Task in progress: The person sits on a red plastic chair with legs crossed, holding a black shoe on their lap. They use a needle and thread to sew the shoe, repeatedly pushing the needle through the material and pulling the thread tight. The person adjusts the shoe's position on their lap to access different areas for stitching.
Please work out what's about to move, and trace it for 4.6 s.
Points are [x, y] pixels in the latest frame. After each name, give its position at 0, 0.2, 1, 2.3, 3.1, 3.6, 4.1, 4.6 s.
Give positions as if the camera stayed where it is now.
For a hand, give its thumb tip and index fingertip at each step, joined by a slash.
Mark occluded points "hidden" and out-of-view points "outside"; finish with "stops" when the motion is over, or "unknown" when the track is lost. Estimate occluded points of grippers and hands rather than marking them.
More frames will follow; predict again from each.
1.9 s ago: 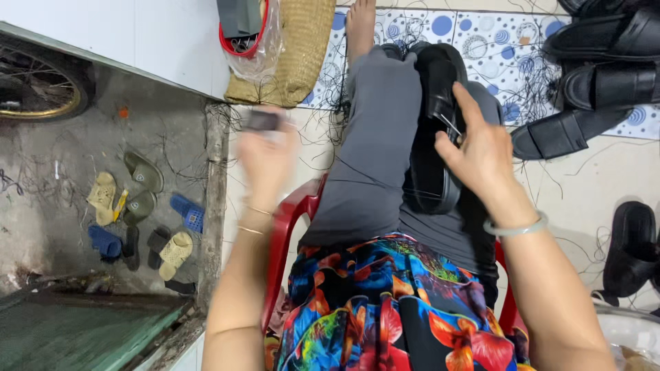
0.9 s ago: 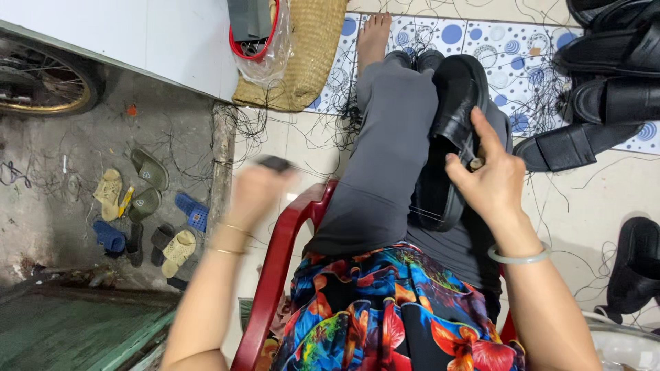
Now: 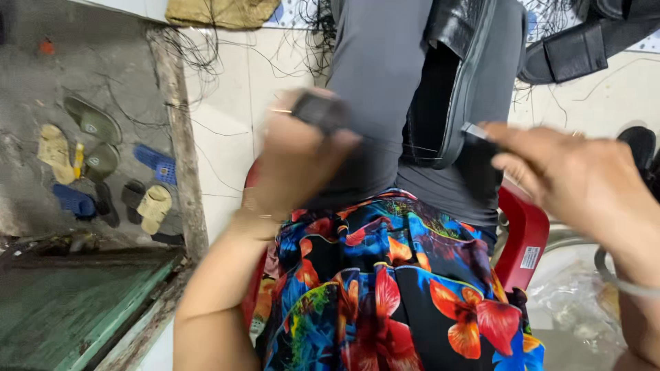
wooden-handled sewing awl: [495, 139] [480, 161] [479, 165] [470, 160] [498, 179] [519, 193] [501, 163] [480, 168]
black sewing thread: [415, 148] [430, 149] [434, 151] [426, 146] [419, 135] [415, 130] [368, 97] [457, 129]
left hand: [348, 139]/[337, 113] [443, 179]/[395, 153] [438, 178]/[407, 142] [425, 148]/[399, 155] [438, 160]/[463, 131] [361, 95]/[352, 117] [465, 130]/[424, 132] [461, 143]/[435, 133]
right hand: [495, 170]/[484, 128] [489, 176]/[464, 140] [500, 183]/[463, 146] [466, 162]/[456, 128] [504, 188]/[470, 146] [520, 200]/[509, 221] [484, 170]/[494, 141] [501, 129]/[499, 143]

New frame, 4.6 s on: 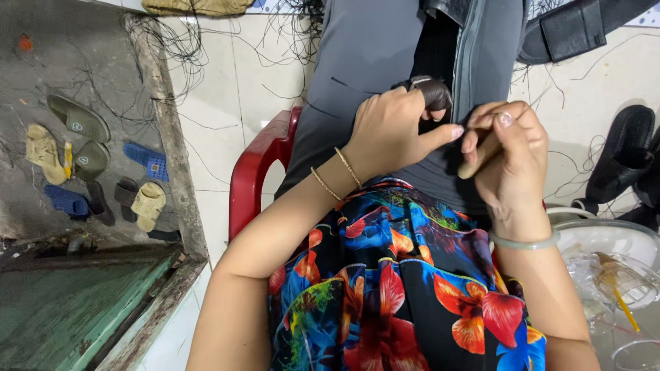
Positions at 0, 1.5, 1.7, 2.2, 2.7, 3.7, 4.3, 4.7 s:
black leather slide sandal: [452, 36] [452, 34] [448, 35] [456, 30] [447, 43] [460, 51] [454, 53] [449, 59]
wooden-handled sewing awl: [478, 157] [555, 123] [522, 169] [633, 88] [485, 144] [468, 142] [473, 144] [492, 149]
black sewing thread: [454, 115] [488, 114] [469, 136] [503, 106] [420, 130] hidden [432, 131] [427, 128]
left hand: [458, 131]/[430, 121] [344, 52]/[371, 88] outside/[320, 3] [444, 142]/[430, 145] [440, 163]/[418, 110] [441, 168]/[418, 119] [426, 139]/[413, 138] [432, 155]/[406, 157]
right hand: [500, 114]/[497, 129] [519, 107]/[522, 116] [530, 133]/[547, 147] [565, 91]/[585, 61] [493, 158]/[465, 122] [463, 154]/[467, 141] [464, 149]/[460, 115] [511, 161]/[464, 125]

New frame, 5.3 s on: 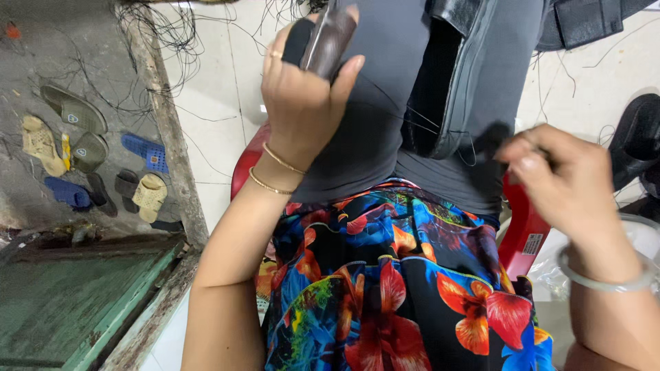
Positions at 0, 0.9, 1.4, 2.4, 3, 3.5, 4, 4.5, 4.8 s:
black leather slide sandal: [454, 46] [456, 42] [467, 30] [453, 37] [460, 38] [475, 39] [463, 41] [466, 38] [467, 35]
wooden-handled sewing awl: [536, 157] [529, 180] [524, 195] [498, 61] [486, 75] [513, 81] [484, 93] [489, 101] [497, 171]
black sewing thread: [423, 120] [505, 119] [481, 149] hidden hidden hidden hidden hidden [427, 142]
left hand: [368, 67]/[337, 61] [376, 174]/[344, 168] outside [427, 61]/outside [427, 62]/outside [434, 98]/[422, 41] [448, 166]/[420, 148] [451, 166]/[424, 154] [407, 164]/[374, 166]

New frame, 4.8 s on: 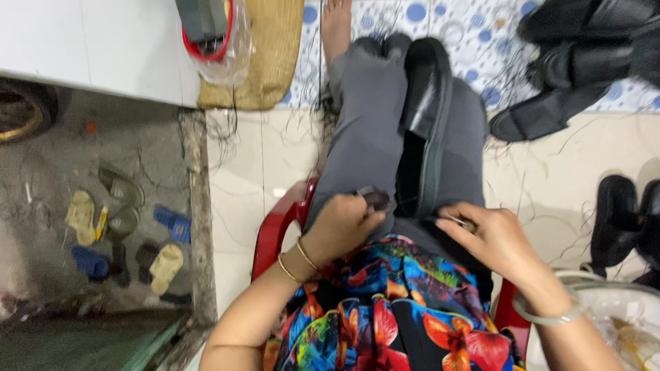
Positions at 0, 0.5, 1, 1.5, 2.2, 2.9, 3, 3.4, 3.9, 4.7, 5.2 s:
black leather slide sandal: [425, 129] [417, 130] [421, 137] [422, 143] [424, 138] [420, 138] [420, 139] [418, 137] [411, 136] [421, 132] [419, 131]
wooden-handled sewing awl: [464, 223] [511, 213] [450, 202] [447, 203] [446, 193] [444, 194] [445, 196] [457, 199] [474, 203] [549, 185] [517, 190]
black sewing thread: [407, 201] [407, 190] [403, 195] [406, 197] [408, 191] [410, 184] [409, 183] [463, 196] [397, 177] [455, 174] [436, 181]
left hand: [393, 218]/[368, 221] [252, 149]/[239, 156] [417, 217]/[393, 174] [415, 219]/[401, 171] [421, 215]/[407, 163] [407, 192]/[407, 162] [404, 195]/[407, 161] [416, 190]/[429, 168] [374, 156]/[361, 152] [389, 195]/[365, 196] [311, 132]/[315, 136]
right hand: [442, 224]/[441, 211] [490, 207]/[486, 184] [455, 208]/[433, 185] [458, 208]/[433, 186] [447, 202]/[446, 190] [438, 198]/[428, 172] [440, 206]/[428, 173] [513, 221]/[481, 192] [452, 204]/[457, 199] [511, 178]/[515, 155] [511, 167]/[512, 186]

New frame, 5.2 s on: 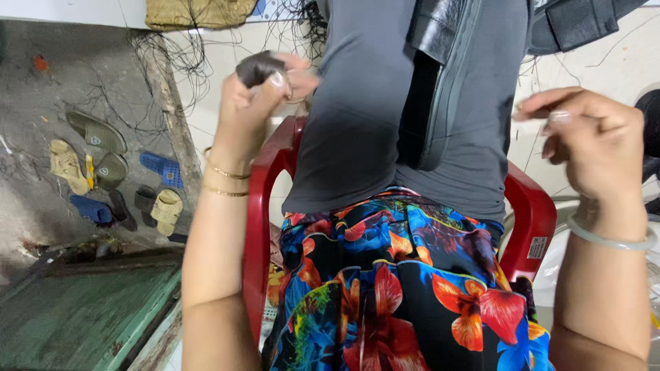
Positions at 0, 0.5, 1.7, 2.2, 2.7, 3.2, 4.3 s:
black leather slide sandal: [435, 64] [431, 58] [442, 63] [453, 65] [438, 63] [436, 67] [429, 66]
wooden-handled sewing awl: [557, 139] [543, 160] [472, 151] [467, 137] [471, 136] [478, 145] [479, 166]
black sewing thread: [454, 134] [454, 138] [422, 137] [423, 134] [423, 132] [424, 129] [410, 121]
left hand: [284, 74]/[291, 78] [339, 56]/[345, 48] [433, 169]/[397, 127] [445, 165]/[415, 116] [421, 159]/[432, 150] [425, 150]/[424, 106] [407, 128]/[377, 142]
right hand: [554, 108]/[551, 134] [581, 115]/[570, 142] [481, 155]/[452, 125] [469, 147]/[472, 130] [465, 145]/[473, 127] [484, 154]/[451, 116] [470, 123]/[450, 131]

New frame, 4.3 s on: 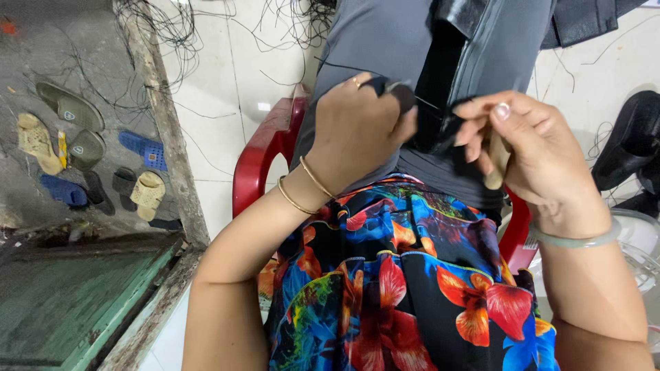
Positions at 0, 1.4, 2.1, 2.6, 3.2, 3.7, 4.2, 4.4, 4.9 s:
black leather slide sandal: [454, 46] [472, 47] [469, 46] [436, 82] [439, 83] [435, 85] [431, 87] [433, 93] [431, 94]
wooden-handled sewing awl: [498, 157] [606, 156] [486, 87] [480, 124] [467, 163] [448, 165] stops
black sewing thread: [428, 105] [505, 121] hidden hidden [417, 148] [413, 150] [409, 151] [411, 150] [416, 148]
left hand: [425, 113]/[391, 127] [400, 50]/[427, 38] [413, 145]/[393, 146] [282, 120]/[261, 113] [430, 184]/[392, 144] [423, 188]/[402, 138] [420, 184]/[402, 139] [407, 170]/[397, 177] [405, 164]/[414, 136]
right hand: [493, 110]/[469, 118] outside/[596, 140] [454, 80]/outside [443, 127]/[491, 56] [469, 175]/[449, 143] [453, 175]/[441, 147] [439, 172]/[448, 163] [444, 168]/[457, 163] [447, 166]/[440, 133]

